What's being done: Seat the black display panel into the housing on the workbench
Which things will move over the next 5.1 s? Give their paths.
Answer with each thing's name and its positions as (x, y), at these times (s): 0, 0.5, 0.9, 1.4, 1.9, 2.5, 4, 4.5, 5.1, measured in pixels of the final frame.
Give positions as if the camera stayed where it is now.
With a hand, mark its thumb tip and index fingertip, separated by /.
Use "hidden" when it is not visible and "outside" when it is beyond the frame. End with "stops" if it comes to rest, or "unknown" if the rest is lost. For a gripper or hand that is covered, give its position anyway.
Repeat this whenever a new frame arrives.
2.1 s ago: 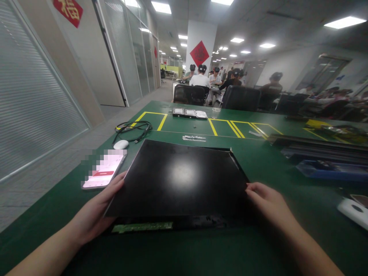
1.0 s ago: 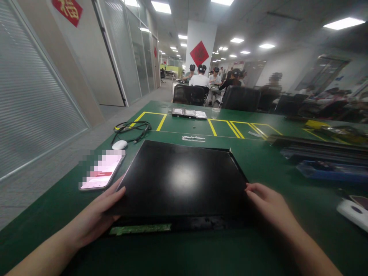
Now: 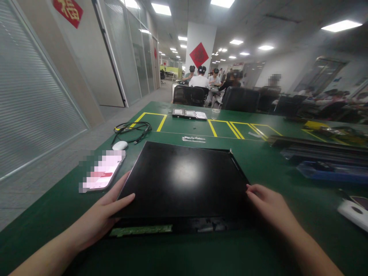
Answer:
left hand: (135, 188)/(132, 172) (130, 184)/(133, 171) (131, 190)/(133, 175) (136, 191)/(136, 178) (136, 195)/(137, 179) (123, 218)/(138, 196) unknown

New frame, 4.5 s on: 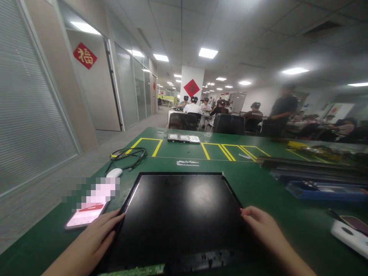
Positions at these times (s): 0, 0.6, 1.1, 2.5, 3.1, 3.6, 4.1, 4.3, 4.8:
black display panel: (181, 212) (180, 211) (180, 209) (177, 207) (177, 207) (177, 207) (178, 202) (179, 200) (181, 198)
left hand: (111, 231)/(126, 216) (112, 229)/(125, 215) (111, 228)/(124, 213) (125, 219)/(116, 203) (122, 224)/(127, 207) (121, 220)/(123, 206) (118, 221)/(120, 200) (116, 224)/(119, 202) (109, 220)/(114, 198)
right hand: (243, 213)/(242, 219) (245, 213)/(242, 216) (240, 213)/(238, 217) (239, 216)/(236, 217) (239, 216)/(237, 217) (238, 217)/(237, 218) (243, 212)/(241, 209) (244, 207)/(242, 203) (256, 205)/(246, 200)

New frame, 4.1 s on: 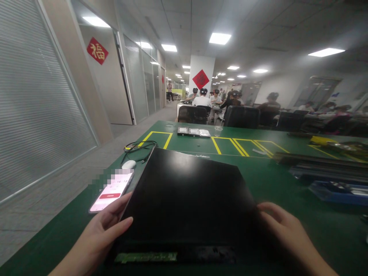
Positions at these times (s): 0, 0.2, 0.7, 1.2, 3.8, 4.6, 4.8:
black display panel: (191, 196) (192, 195) (196, 193) (206, 197) (292, 204) (282, 196) (281, 195)
left hand: (135, 212)/(136, 191) (134, 215)/(136, 193) (127, 211)/(131, 190) (131, 209)/(136, 190) (146, 272)/(160, 222) (148, 272)/(161, 222) (149, 273)/(161, 223)
right hand: (262, 211)/(258, 207) (262, 206)/(259, 201) (278, 205)/(265, 199) (286, 207)/(273, 206) (311, 220)/(318, 211) (292, 214)/(299, 208) (292, 214)/(300, 209)

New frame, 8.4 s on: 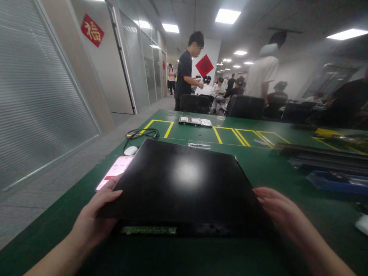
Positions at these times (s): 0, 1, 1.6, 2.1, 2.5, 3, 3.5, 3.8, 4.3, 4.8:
left hand: (125, 186)/(124, 171) (141, 185)/(140, 172) (139, 186)/(142, 174) (140, 185)/(143, 173) (142, 190)/(141, 174) (142, 189)/(142, 175) (144, 187)/(142, 175) (144, 188)/(142, 175) (143, 187)/(140, 174) (138, 186)/(140, 173)
right hand: (261, 198)/(256, 191) (259, 198)/(254, 194) (254, 202)/(249, 198) (253, 206)/(248, 200) (253, 202)/(248, 199) stops

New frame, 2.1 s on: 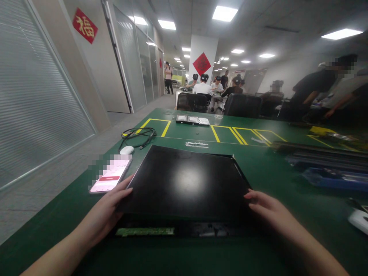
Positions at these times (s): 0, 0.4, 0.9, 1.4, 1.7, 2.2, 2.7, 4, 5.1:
left hand: (135, 186)/(139, 173) (137, 190)/(137, 175) (138, 190)/(137, 175) (139, 188)/(138, 175) (139, 188)/(138, 176) (138, 187)/(135, 174) (133, 187)/(135, 173) (138, 196)/(139, 184) (122, 219)/(139, 203)

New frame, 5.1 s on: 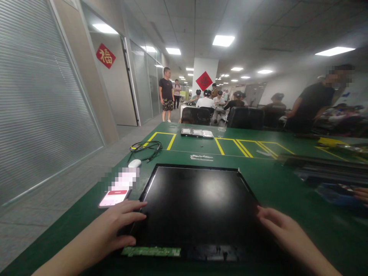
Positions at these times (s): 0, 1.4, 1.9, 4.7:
left hand: (130, 237)/(147, 220) (141, 215)/(145, 203) (133, 214)/(145, 203) (157, 232)/(167, 214)

